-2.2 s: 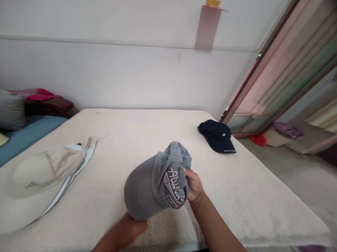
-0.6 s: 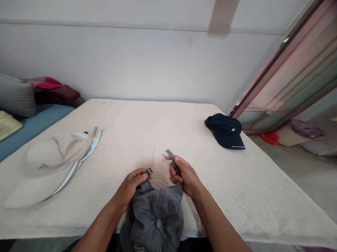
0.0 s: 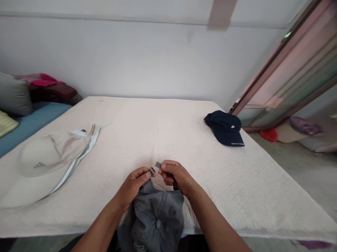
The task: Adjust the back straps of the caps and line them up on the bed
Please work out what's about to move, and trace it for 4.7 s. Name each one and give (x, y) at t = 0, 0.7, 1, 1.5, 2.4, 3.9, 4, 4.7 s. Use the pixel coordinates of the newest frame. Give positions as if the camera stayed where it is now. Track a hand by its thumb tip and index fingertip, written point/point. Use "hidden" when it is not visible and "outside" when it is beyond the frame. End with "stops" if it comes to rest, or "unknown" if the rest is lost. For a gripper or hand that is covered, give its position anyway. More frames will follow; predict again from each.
gray cap with white lettering: (155, 218) (154, 222) (153, 224) (154, 224) (155, 223) (158, 226) (159, 227) (157, 225)
left hand: (152, 173)/(156, 175) (151, 178)/(153, 179) (154, 182)/(153, 188) (151, 182)/(154, 184) (154, 183)/(154, 183) (157, 184)/(156, 183) (156, 184)/(156, 185) (155, 184)/(153, 185)
right hand: (161, 167)/(161, 173) (156, 176)/(159, 183) (158, 181)/(159, 185) (156, 183)/(154, 179) (157, 180)/(157, 177) (165, 173)/(165, 169) (165, 171)/(166, 166) (160, 175)/(161, 179)

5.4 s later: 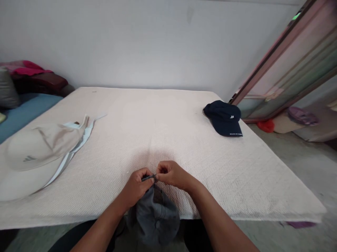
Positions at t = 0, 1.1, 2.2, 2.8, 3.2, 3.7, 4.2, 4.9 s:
left hand: (155, 178)/(153, 181) (157, 182)/(156, 184) (157, 182)/(155, 185) (157, 181)/(156, 185) (158, 183)/(156, 186) (159, 184)/(158, 188) stops
right hand: (158, 177)/(160, 177) (161, 181)/(159, 179) (162, 181)/(159, 180) (162, 180)/(162, 178) (161, 183)/(161, 181) (162, 185)/(163, 182) (161, 181)/(162, 181) (159, 181)/(161, 182)

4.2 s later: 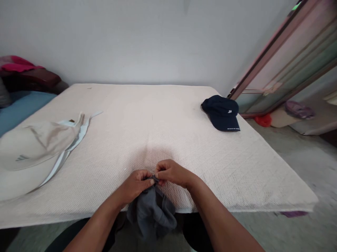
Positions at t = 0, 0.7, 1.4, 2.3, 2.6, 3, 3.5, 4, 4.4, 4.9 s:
left hand: (156, 180)/(156, 183) (155, 179)/(156, 183) (155, 177)/(148, 175) (151, 174)/(151, 175) (152, 174)/(149, 176) (152, 174)/(149, 177) (152, 174)/(150, 173) (151, 173)/(151, 173) (151, 173)/(151, 175) (149, 177)/(149, 180)
right hand: (158, 177)/(159, 177) (156, 177)/(158, 178) (154, 174)/(157, 174) (154, 173)/(156, 173) (152, 173)/(155, 173) (152, 172)/(154, 172) (154, 175)/(155, 171) (155, 175)/(156, 173) (154, 175)/(156, 173) (153, 177)/(155, 176)

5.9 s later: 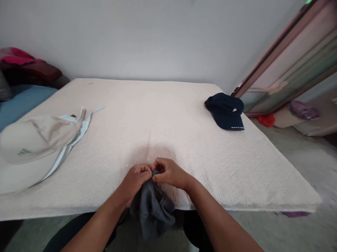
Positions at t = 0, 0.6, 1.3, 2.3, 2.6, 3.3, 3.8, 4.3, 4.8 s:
gray cap with white lettering: (153, 209) (153, 209) (154, 208) (154, 207) (154, 207) (155, 207) (163, 195) (133, 161) (161, 149)
left hand: (153, 175)/(148, 177) (151, 175)/(148, 178) (150, 170)/(148, 174) (149, 167)/(145, 173) (149, 168)/(146, 173) (147, 166)/(146, 169) (154, 179)/(160, 174) (104, 144)/(110, 134) (128, 144)/(131, 143)
right hand: (155, 179)/(155, 172) (155, 179)/(153, 172) (154, 174)/(155, 169) (155, 173)/(151, 168) (155, 175)/(152, 169) (158, 174)/(154, 167) (175, 143)/(174, 147) (171, 163)/(162, 161) (196, 146)/(189, 142)

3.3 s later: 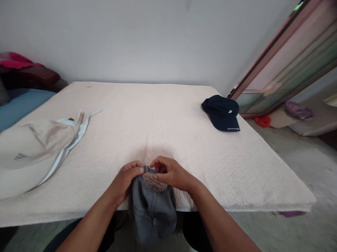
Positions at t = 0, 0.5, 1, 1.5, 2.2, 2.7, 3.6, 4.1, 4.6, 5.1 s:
gray cap with white lettering: (152, 209) (159, 197) (131, 164) (158, 152) (193, 86) (192, 112) stops
beige Adidas cap: (28, 152) (28, 152) (28, 152) (28, 152) (28, 152) (28, 152) (28, 152) (28, 152) outside outside
left hand: (144, 169)/(143, 172) (150, 182)/(157, 177) (101, 148)/(107, 137) (125, 147)/(128, 146) (139, 153)/(142, 152) (138, 155)/(140, 154) (48, 172)/(43, 174) (16, 193)/(7, 202) (7, 191)/outside (14, 178)/(7, 186)
right hand: (155, 177)/(151, 170) (171, 145)/(171, 149) (167, 166)/(159, 164) (192, 148)/(185, 144) (210, 98)/(211, 96) (209, 118)/(207, 119) (192, 141)/(191, 139) stops

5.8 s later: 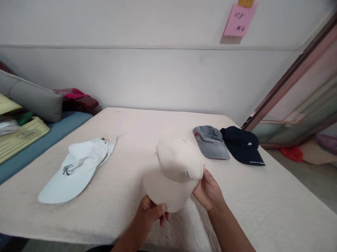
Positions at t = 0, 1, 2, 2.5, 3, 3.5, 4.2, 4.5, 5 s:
beige Adidas cap: (173, 174) (169, 235) (168, 241) (167, 244) (168, 249) outside stops
left hand: (167, 207)/(165, 206) (170, 204)/(174, 206) (173, 199)/(177, 203) (172, 201)/(174, 207) (173, 205)/(172, 212) (177, 209)/(174, 217) (177, 209)/(176, 218) (176, 209)/(176, 216) (175, 208)/(175, 216)
right hand: (201, 164)/(193, 164) (189, 185)/(185, 184) (187, 193)/(188, 204) (185, 199)/(187, 209) (184, 205)/(188, 215) (184, 212)/(185, 219) (182, 209)/(186, 215) (182, 210)/(186, 215) (180, 209)/(186, 215)

